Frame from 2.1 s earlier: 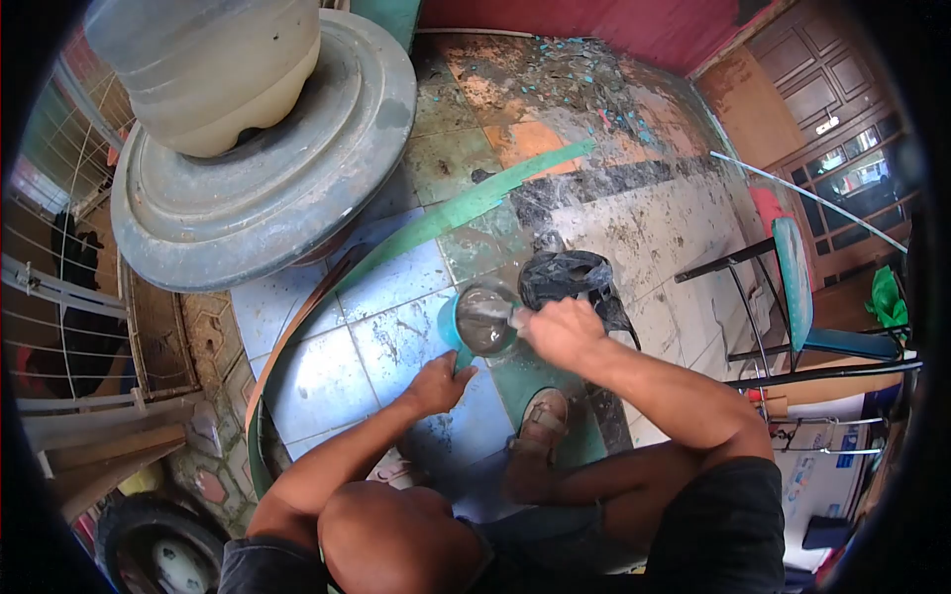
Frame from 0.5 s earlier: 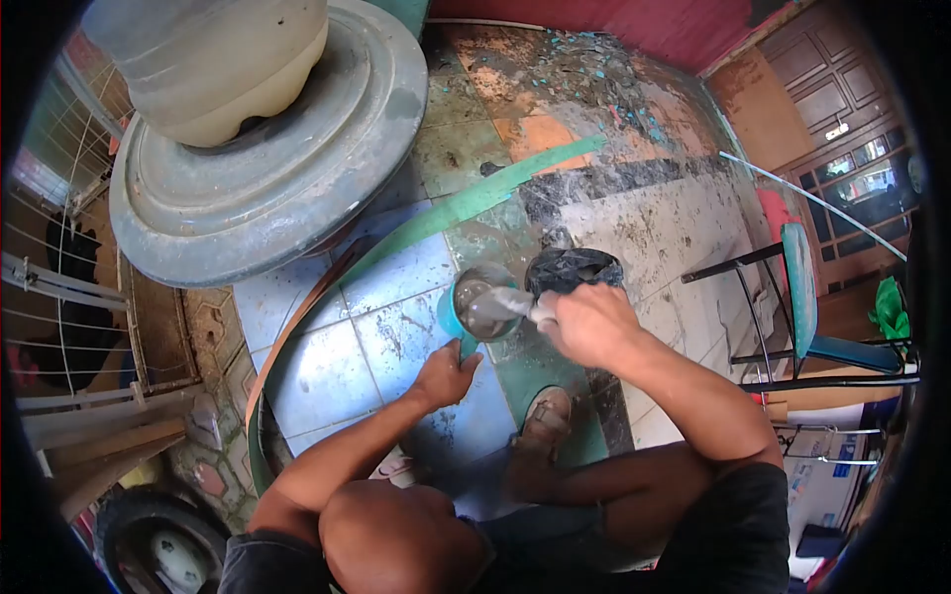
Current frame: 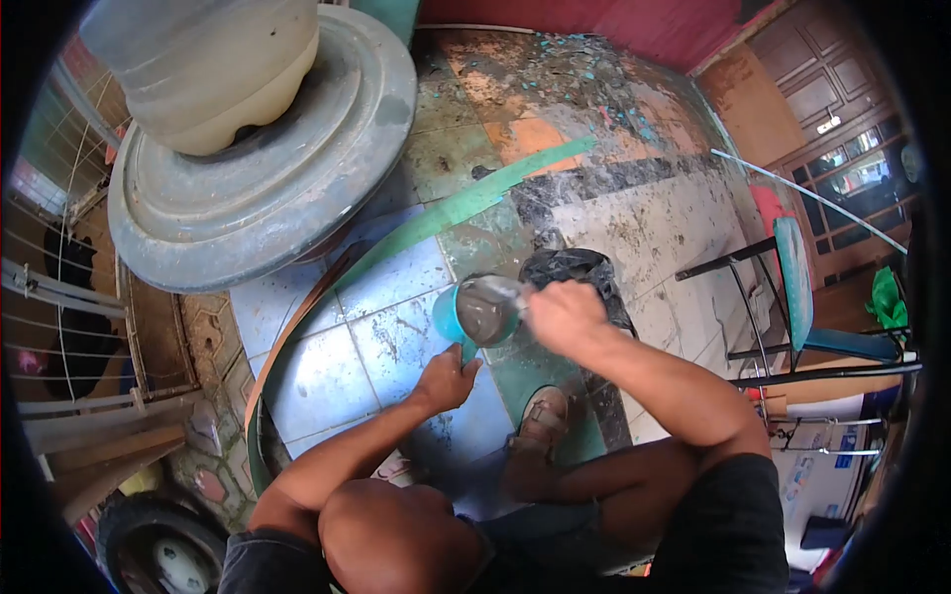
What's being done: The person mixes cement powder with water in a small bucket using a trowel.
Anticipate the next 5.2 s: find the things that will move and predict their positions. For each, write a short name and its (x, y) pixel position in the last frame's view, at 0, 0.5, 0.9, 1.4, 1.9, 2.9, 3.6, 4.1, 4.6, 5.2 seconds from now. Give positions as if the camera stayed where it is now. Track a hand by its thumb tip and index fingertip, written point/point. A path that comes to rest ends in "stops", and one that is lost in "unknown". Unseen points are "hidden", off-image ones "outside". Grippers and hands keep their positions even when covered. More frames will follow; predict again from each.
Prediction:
small metal trowel: (516, 296) (499, 319) (500, 321) (520, 303) (511, 298) (507, 314) (511, 312) (507, 311) (518, 304) (520, 304)
right hand: (532, 319)/(532, 310) (521, 334)/(520, 323) (519, 342)/(530, 336) (542, 326)/(547, 322) (528, 325)/(536, 321) (534, 339)/(539, 333) (531, 334)/(537, 333) (534, 329)/(533, 324) (536, 330)/(539, 327) (536, 327)/(546, 323)

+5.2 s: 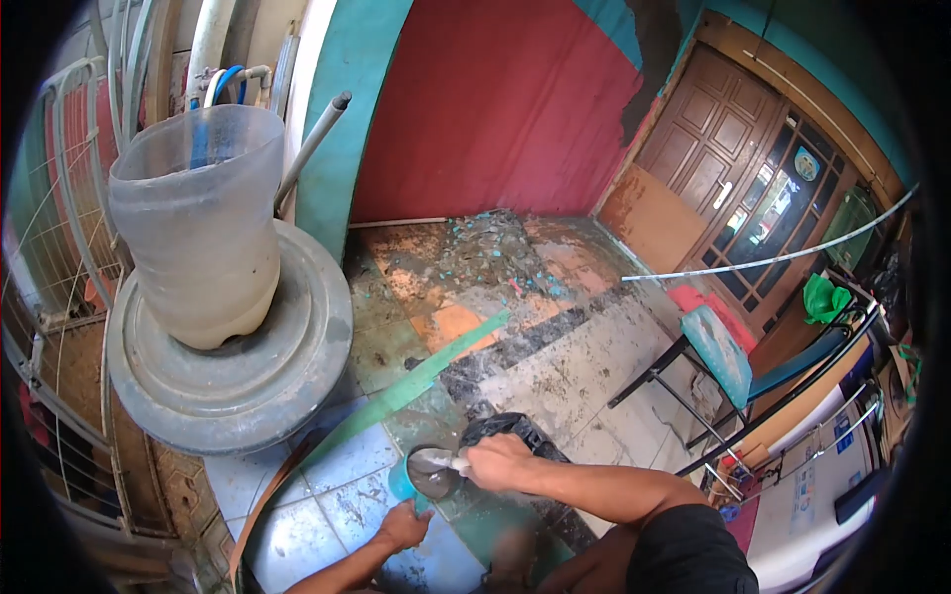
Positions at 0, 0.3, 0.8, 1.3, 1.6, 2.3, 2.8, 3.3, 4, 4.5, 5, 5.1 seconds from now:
small metal trowel: (455, 463) (447, 469) (454, 475) (450, 473) (456, 452) (452, 465) (445, 465) (449, 479) (447, 478) (448, 457) (466, 475) (468, 477)

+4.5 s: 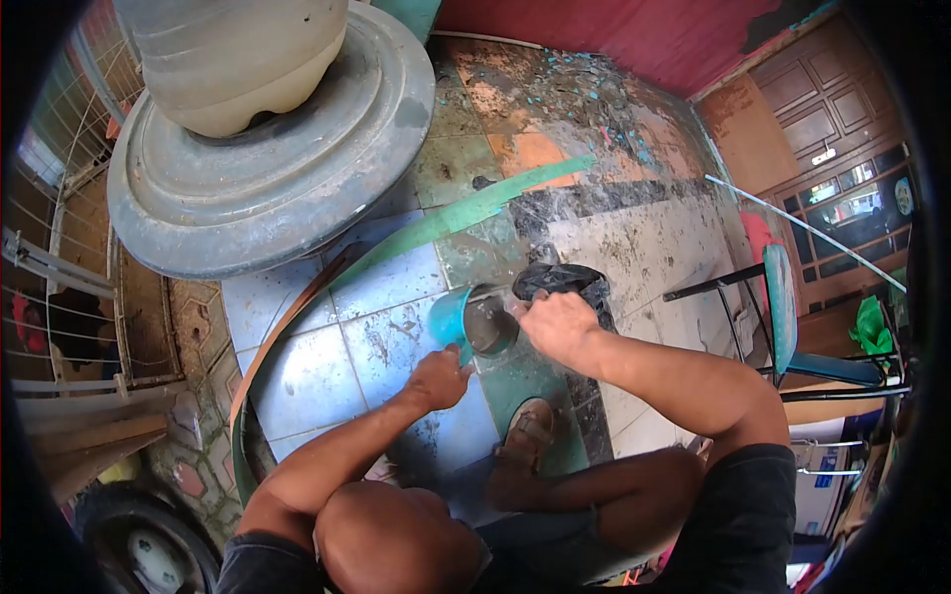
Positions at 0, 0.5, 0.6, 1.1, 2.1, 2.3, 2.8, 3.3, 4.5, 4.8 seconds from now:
small metal trowel: (510, 303) (524, 331) (526, 334) (516, 343) (497, 333) (510, 339) (503, 325) (502, 331) (532, 302) (515, 330)
right hand: (539, 322)/(531, 313) (540, 350)/(541, 348) (539, 348)/(539, 347) (539, 351)/(529, 354) (505, 330)/(502, 346) (525, 340)/(516, 352) (528, 346)/(526, 344) (528, 347)/(528, 343) (551, 323)/(553, 326) (547, 345)/(545, 346)

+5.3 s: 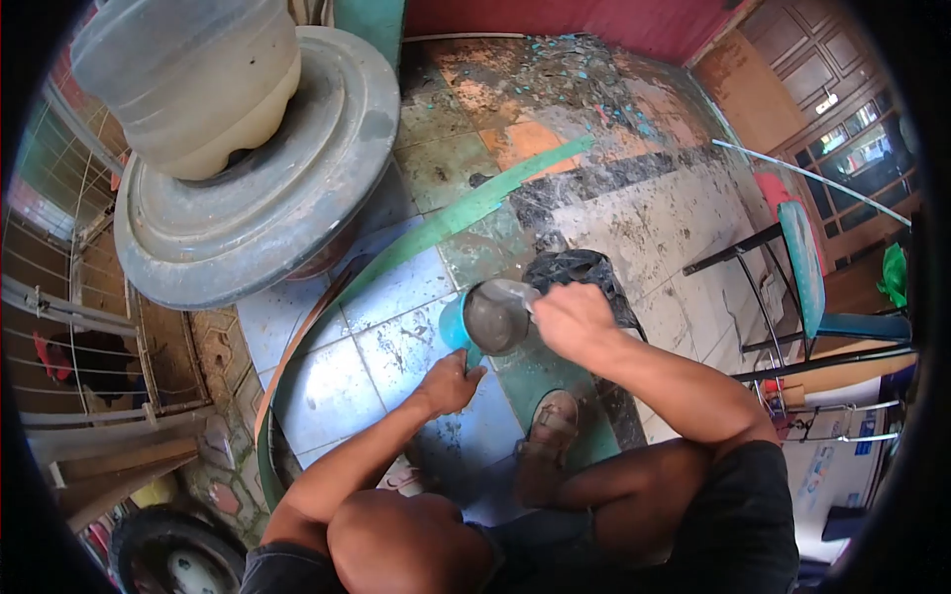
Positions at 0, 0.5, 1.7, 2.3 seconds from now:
teal plastic dipper bucket: (484, 318) (482, 316) (495, 316) (496, 301)
small metal trowel: (523, 297) (508, 326) (533, 315) (536, 307)
left hand: (485, 368)/(466, 373) (483, 368)/(464, 374) (489, 365)/(470, 368) (490, 351)/(468, 353)
right hand: (546, 322)/(546, 324) (532, 338)/(534, 335) (550, 337)/(550, 340) (552, 325)/(547, 319)

